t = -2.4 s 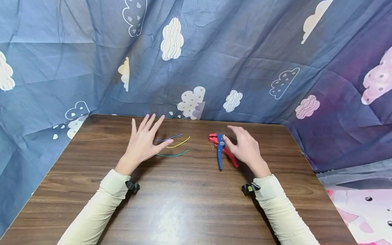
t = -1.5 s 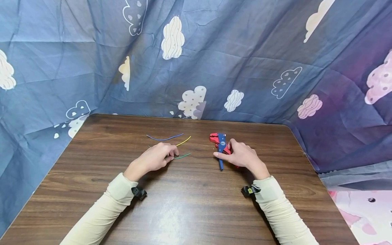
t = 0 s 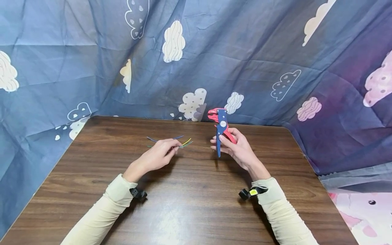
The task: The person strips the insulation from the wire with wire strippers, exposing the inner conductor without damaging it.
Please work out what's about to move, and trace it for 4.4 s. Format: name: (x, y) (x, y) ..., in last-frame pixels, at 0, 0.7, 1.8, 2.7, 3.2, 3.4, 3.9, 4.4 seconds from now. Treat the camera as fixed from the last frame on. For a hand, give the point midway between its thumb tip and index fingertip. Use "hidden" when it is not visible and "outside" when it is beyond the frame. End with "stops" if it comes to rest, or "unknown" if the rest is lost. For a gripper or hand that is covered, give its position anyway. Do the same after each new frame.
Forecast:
red and blue wire stripper: (223, 127) (219, 137) (214, 150) stops
green wire: (181, 146) (182, 142) (187, 140) stops
right hand: (226, 135) (222, 135) (219, 151) stops

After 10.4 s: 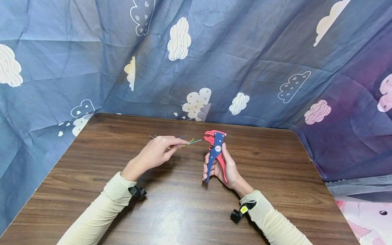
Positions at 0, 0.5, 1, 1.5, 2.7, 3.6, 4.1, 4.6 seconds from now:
green wire: (190, 143) (183, 154) (179, 159) (175, 160) stops
yellow wire: (183, 146) (183, 146) (183, 146) (183, 146) (175, 152) (181, 149) (184, 145) (187, 143)
left hand: (191, 145) (188, 155) (185, 158) (184, 151) (178, 151) (185, 150) (189, 149) (190, 144)

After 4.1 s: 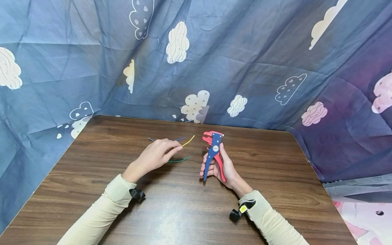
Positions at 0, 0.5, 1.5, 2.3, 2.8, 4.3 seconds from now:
left hand: (187, 150) (188, 146) (188, 142) (191, 144) stops

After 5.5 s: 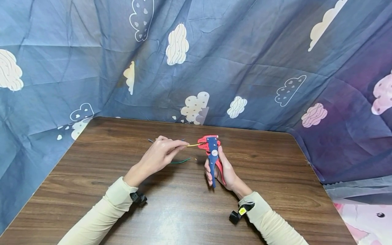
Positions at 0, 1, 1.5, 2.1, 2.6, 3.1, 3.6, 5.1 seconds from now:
yellow wire: (189, 145) (183, 146) (178, 147) (174, 152) (148, 153) stops
blue wire: (151, 140) (151, 140) (151, 140) (151, 140) (151, 140) (175, 142) (172, 143) (184, 139)
left hand: (192, 147) (186, 147) (182, 148) (180, 152) (180, 149) (177, 148) (177, 143) (187, 141)

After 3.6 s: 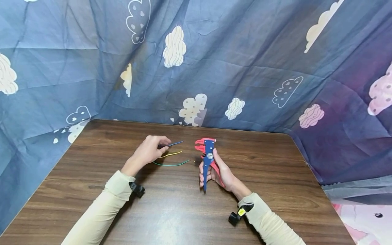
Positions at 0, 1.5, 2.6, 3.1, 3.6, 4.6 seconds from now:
blue wire: (170, 145) (183, 141) (186, 145) stops
left hand: (175, 145) (185, 143) (190, 146) (192, 146) stops

